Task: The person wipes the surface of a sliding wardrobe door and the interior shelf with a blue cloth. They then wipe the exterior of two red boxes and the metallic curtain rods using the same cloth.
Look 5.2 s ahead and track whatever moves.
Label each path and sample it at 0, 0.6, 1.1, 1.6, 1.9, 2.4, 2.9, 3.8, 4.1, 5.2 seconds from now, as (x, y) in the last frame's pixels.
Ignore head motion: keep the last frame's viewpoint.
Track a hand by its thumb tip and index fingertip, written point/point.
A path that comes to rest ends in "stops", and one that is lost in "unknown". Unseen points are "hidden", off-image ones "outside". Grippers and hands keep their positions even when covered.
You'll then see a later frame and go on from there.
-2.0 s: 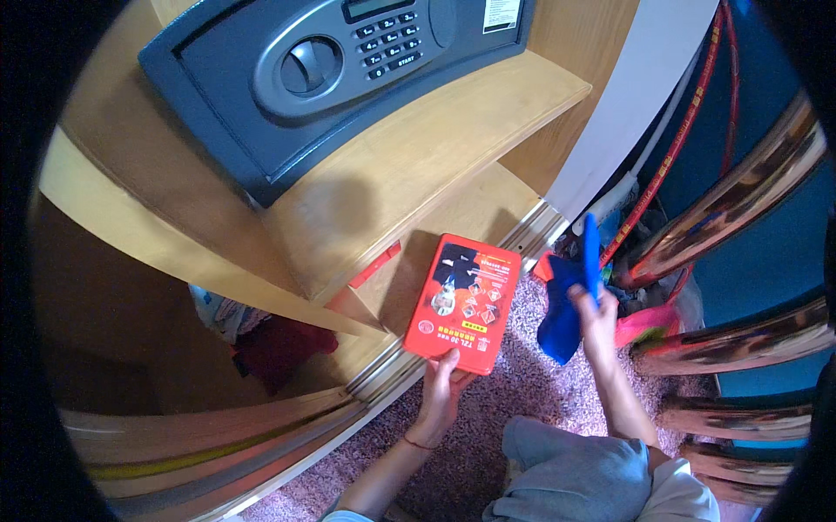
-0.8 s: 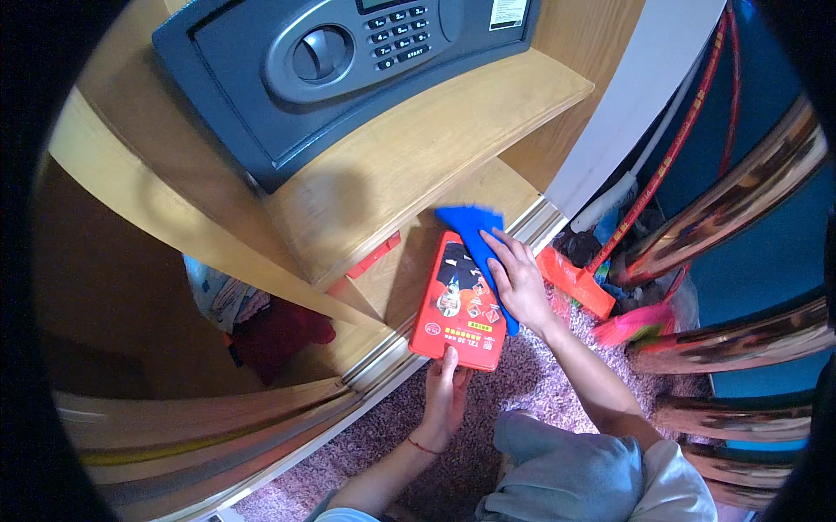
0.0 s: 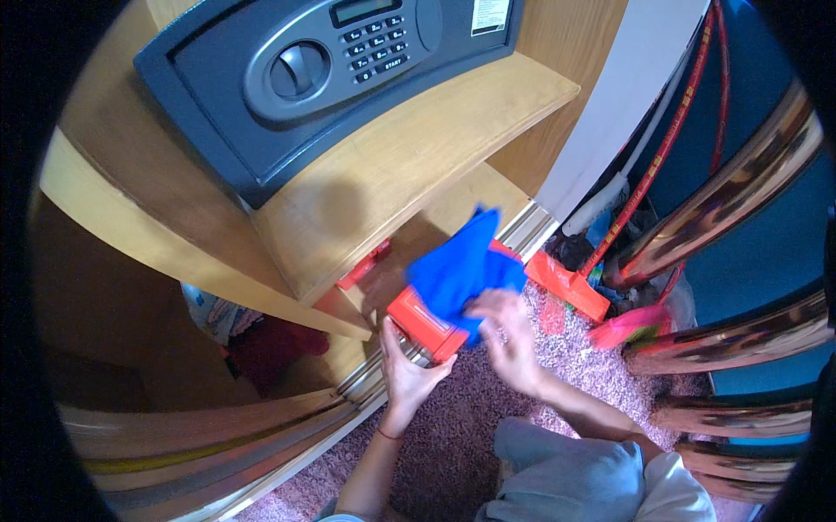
blue cloth: (464, 271) (466, 270) (507, 266) (509, 273) (539, 286) (504, 319) (523, 332) (489, 317) (508, 310) (534, 331)
red plastic box: (444, 307) (438, 306) (454, 298) (463, 304) (522, 338) (493, 359) (488, 355) (483, 357) (492, 354) (499, 372)
left hand: (450, 357)/(384, 316) (450, 356)/(391, 316) (463, 360)/(385, 313) (498, 331)/(481, 255) (532, 370)/(477, 314) (507, 384)/(454, 334) (503, 388)/(440, 338) (501, 388)/(439, 340) (498, 388)/(468, 332) (488, 403)/(456, 360)
right hand: (480, 324)/(471, 315) (433, 327)/(415, 293) (497, 235)/(482, 228) (531, 274)/(511, 269) (535, 326)/(527, 305) (502, 342)/(503, 332) (529, 328)/(536, 324) (500, 315)/(508, 308) (522, 325)/(517, 330) (523, 352)/(531, 346)

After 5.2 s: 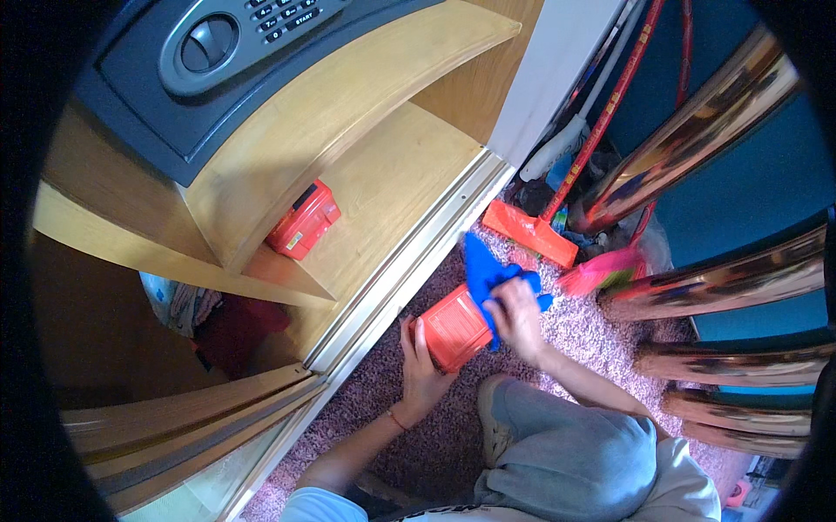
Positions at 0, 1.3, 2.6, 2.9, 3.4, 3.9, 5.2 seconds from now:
blue cloth: (496, 281) (506, 294) (506, 309) (511, 311) (484, 315) (522, 279) (501, 293)
red plastic box: (460, 326) (481, 260) (433, 135) stops
red plastic box: (303, 221) (303, 221) (303, 221) (303, 221) (312, 226) (368, 231) (468, 321)
left hand: (458, 361)/(417, 319) (418, 297)/(448, 295) (435, 143)/(429, 153) (445, 148)/(447, 156) (291, 220)/(309, 221) (375, 282)/(395, 278) (435, 333)/(424, 323)
right hand: (487, 304)/(495, 296) (482, 336)/(475, 309) (519, 275)/(508, 274) (519, 271)/(509, 271) (489, 277)/(480, 278) (542, 245)/(525, 241) (477, 293)/(476, 262)

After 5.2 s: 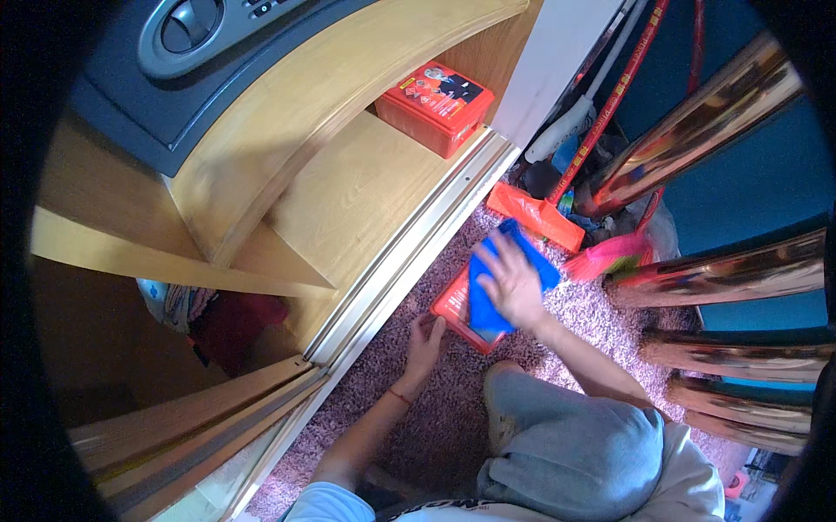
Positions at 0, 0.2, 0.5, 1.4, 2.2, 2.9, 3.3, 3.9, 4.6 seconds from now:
blue cloth: (507, 277) (517, 272) (541, 275) (510, 274) (522, 274) (522, 277) (482, 286) (483, 283) (456, 302)
red plastic box: (473, 307) (487, 295) (496, 279) (477, 288) (476, 284) (476, 285) (441, 291) (440, 289) hidden
left hand: (438, 318)/(426, 308) (455, 317)/(426, 292) (487, 334)/(431, 278) (478, 331)/(429, 286) (529, 325)/(502, 250) (505, 310)/(478, 252) (461, 317)/(429, 283) (467, 321)/(421, 283) (412, 319)/(432, 293)
right hand: (482, 277)/(481, 245) (519, 247)/(530, 236) (560, 254)/(552, 243) (478, 295)/(479, 257) (523, 265)/(524, 240) (526, 280)/(514, 253) (474, 301)/(460, 267) (462, 344)/(445, 317) (504, 199)/(498, 189)

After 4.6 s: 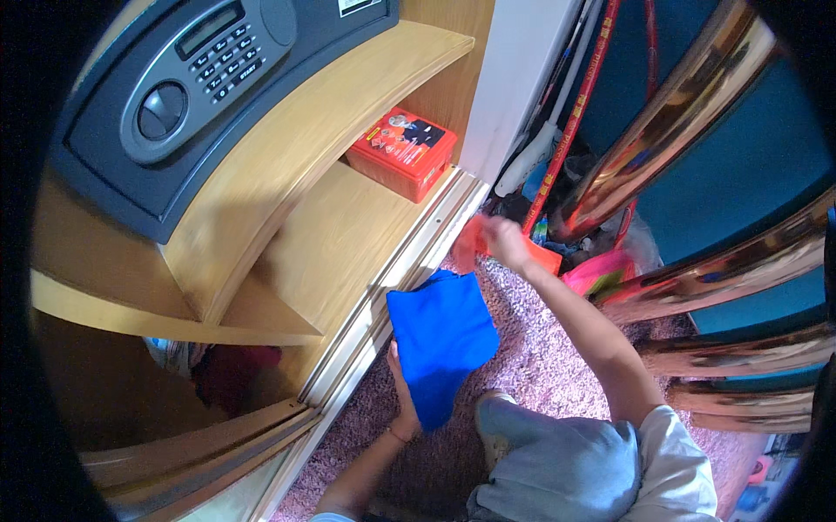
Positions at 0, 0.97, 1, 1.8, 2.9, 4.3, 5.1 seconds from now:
blue cloth: (440, 339) (451, 337) (450, 339) (467, 324) (511, 309) (503, 271) (487, 311)
red plastic box: hidden hidden hidden (418, 343) (465, 331) (463, 311) (367, 194)
strip of red plastic wrapper: (466, 247) (557, 138) (551, 138) (546, 144) stops
left hand: (397, 357)/(417, 332) (424, 357)/(414, 330) (435, 362)/(410, 331) (453, 361)/(399, 330) (492, 355)/(451, 295) (431, 344)/(411, 318) (363, 205)/(372, 205)
right hand: (486, 233)/(480, 224) (530, 166)/(531, 148) (523, 172)/(523, 152) (423, 367)/(424, 318) (506, 281)/(501, 286) (519, 252)/(517, 235) (504, 283)/(498, 278)

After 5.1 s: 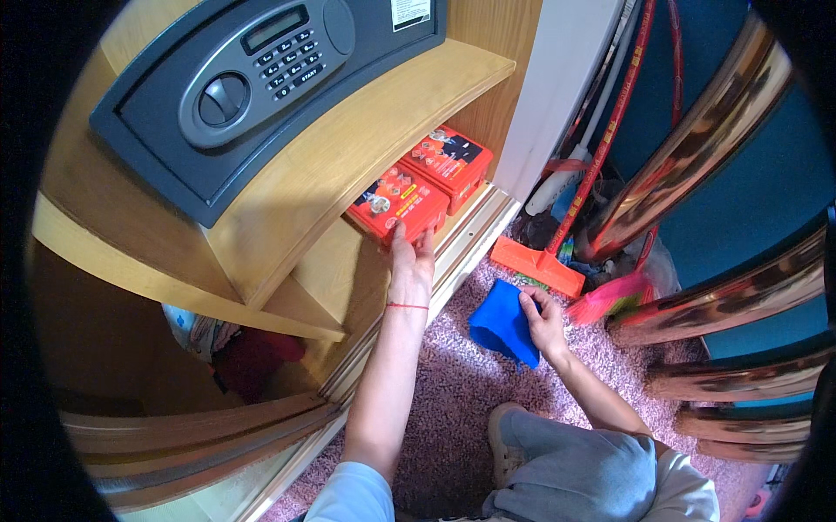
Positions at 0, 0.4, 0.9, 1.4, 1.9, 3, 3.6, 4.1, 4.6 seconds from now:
blue cloth: (504, 322) (499, 327) (463, 307) (454, 366) (329, 160) (311, 179) (426, 99) outside outside
left hand: (390, 215)/(398, 216) (422, 268)/(428, 263) (488, 345)/(478, 287) (402, 345)/(434, 319) (347, 237)/(323, 175) (344, 201)/(311, 169) (439, 124)/(439, 99) outside outside
right hand: (521, 296)/(515, 291) (517, 298)/(510, 295) (480, 322)/(490, 284) (468, 344)/(476, 318) (338, 175)/(331, 148) (333, 158)/(323, 143) (456, 85)/(456, 76) outside outside

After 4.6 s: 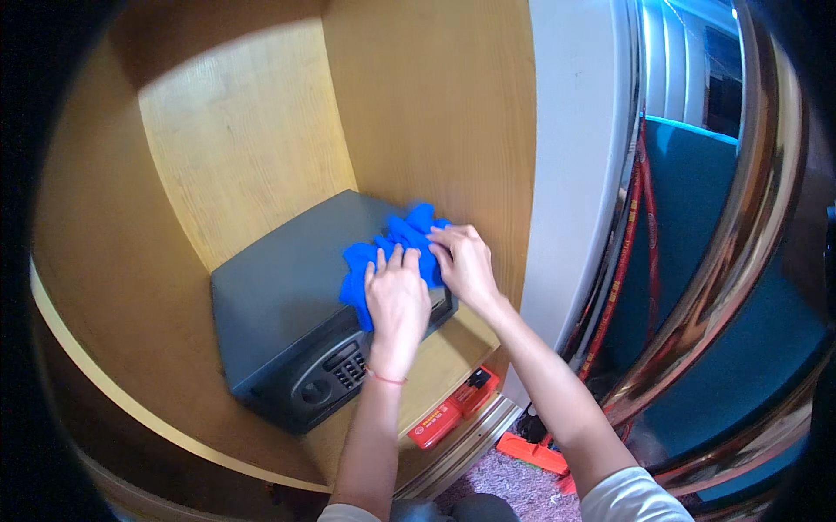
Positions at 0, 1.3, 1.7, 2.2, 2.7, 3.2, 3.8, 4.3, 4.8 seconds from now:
blue cloth: (398, 254) (541, 240) (562, 255) (540, 307) (527, 304) (540, 207) (604, 302) (680, 340) (645, 374)
left hand: (410, 275)/(412, 258) (551, 269)/(553, 233) (518, 229)/(505, 197) (531, 330)/(517, 300) (523, 316)/(504, 286) (539, 217)/(535, 190) (615, 335)/(610, 290) (671, 373)/(680, 339) (631, 405)/(635, 367)
right hand: (437, 245)/(432, 236) (566, 277)/(592, 244) (560, 247)/(597, 223) (536, 313)/(568, 292) (534, 312)/(567, 289) (567, 209)/(614, 179) (618, 336)/(637, 322) (694, 363)/(715, 340) (652, 371)/(686, 364)

